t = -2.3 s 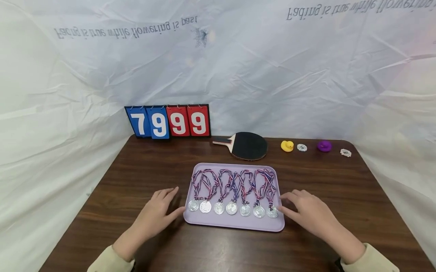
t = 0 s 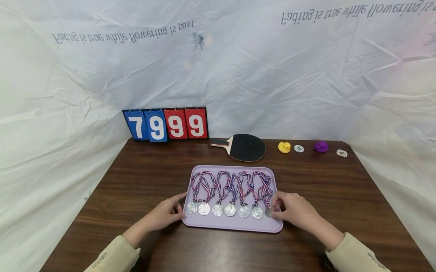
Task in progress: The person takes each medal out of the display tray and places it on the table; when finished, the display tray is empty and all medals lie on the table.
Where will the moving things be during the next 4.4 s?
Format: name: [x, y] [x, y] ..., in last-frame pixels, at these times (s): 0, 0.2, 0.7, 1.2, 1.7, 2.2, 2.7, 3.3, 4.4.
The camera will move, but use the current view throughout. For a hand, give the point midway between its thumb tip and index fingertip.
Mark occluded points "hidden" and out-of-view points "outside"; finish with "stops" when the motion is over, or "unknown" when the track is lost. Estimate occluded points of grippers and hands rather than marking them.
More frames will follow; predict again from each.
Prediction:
silver medal with striped ribbon: [270, 212] [270, 212] [274, 204] [289, 184] [292, 181] [293, 197] [293, 200] stops
right hand: [276, 213] [275, 213] [277, 203] [293, 183] [296, 180] [297, 196] [298, 201] [284, 201] [260, 215]

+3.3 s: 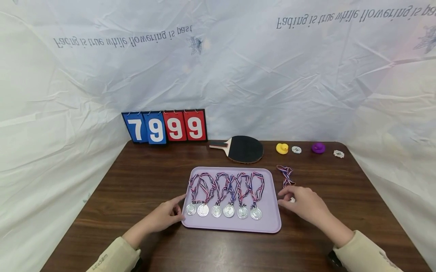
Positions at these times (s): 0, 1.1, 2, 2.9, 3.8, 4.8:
silver medal with striped ribbon: [255, 214] [255, 214] [259, 207] [294, 175] [311, 181] [314, 207]
right hand: [282, 201] [259, 215] [262, 207] [299, 173] [318, 180] [320, 204]

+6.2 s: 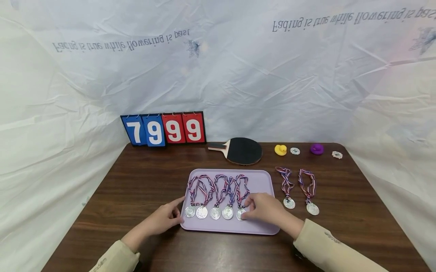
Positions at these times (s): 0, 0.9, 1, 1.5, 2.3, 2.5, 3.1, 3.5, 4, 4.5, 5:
silver medal with striped ribbon: [241, 215] [241, 215] [241, 215] [247, 207] [290, 185] [304, 180] [328, 176] [328, 184] [332, 201] [334, 205] [335, 206]
right hand: [246, 214] [244, 217] [244, 216] [247, 207] [293, 183] [307, 177] [333, 171] [332, 181] [338, 201] [341, 206] [327, 197]

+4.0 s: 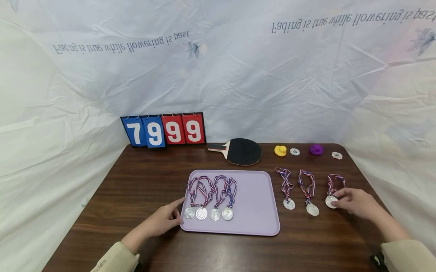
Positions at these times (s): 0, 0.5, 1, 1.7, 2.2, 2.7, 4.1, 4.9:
silver medal with striped ribbon: [189, 213] [189, 213] [189, 213] [189, 213] [189, 213] [189, 213] [188, 213] [172, 189]
left hand: [184, 212] [184, 211] [185, 211] [185, 211] [185, 211] [183, 211] [186, 215] [171, 190]
right hand: [338, 201] [340, 207] [327, 197] [276, 195] [278, 201] [277, 206] stops

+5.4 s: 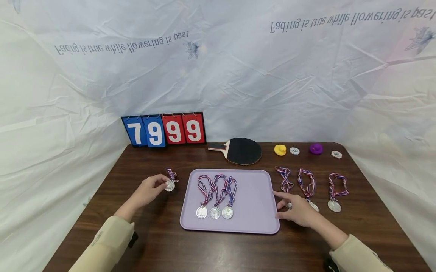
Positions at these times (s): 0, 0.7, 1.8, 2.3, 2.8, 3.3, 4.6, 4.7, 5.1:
silver medal with striped ribbon: [170, 185] [169, 199] stops
silver medal with striped ribbon: [202, 212] [202, 212] [202, 212] [202, 212] [202, 212] [202, 213] [150, 173] [149, 172] [149, 188]
left hand: [168, 185] [167, 198] [184, 201] [199, 213] [199, 216] [198, 215] [146, 174] [145, 174] [145, 188]

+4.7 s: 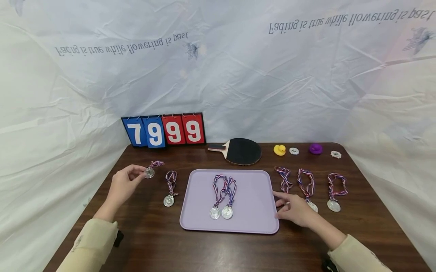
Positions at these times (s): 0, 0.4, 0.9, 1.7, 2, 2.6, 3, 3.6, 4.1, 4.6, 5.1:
silver medal with striped ribbon: [149, 172] [149, 189] [148, 203] stops
silver medal with striped ribbon: [215, 213] [215, 213] [215, 213] [215, 213] [215, 213] [215, 213] [215, 213] [215, 213] [216, 213] [216, 213] [207, 194]
left hand: [145, 174] [145, 189] [145, 203] [147, 192] [171, 195] [208, 213] [210, 214] [213, 214] [213, 215] [213, 214] [205, 195]

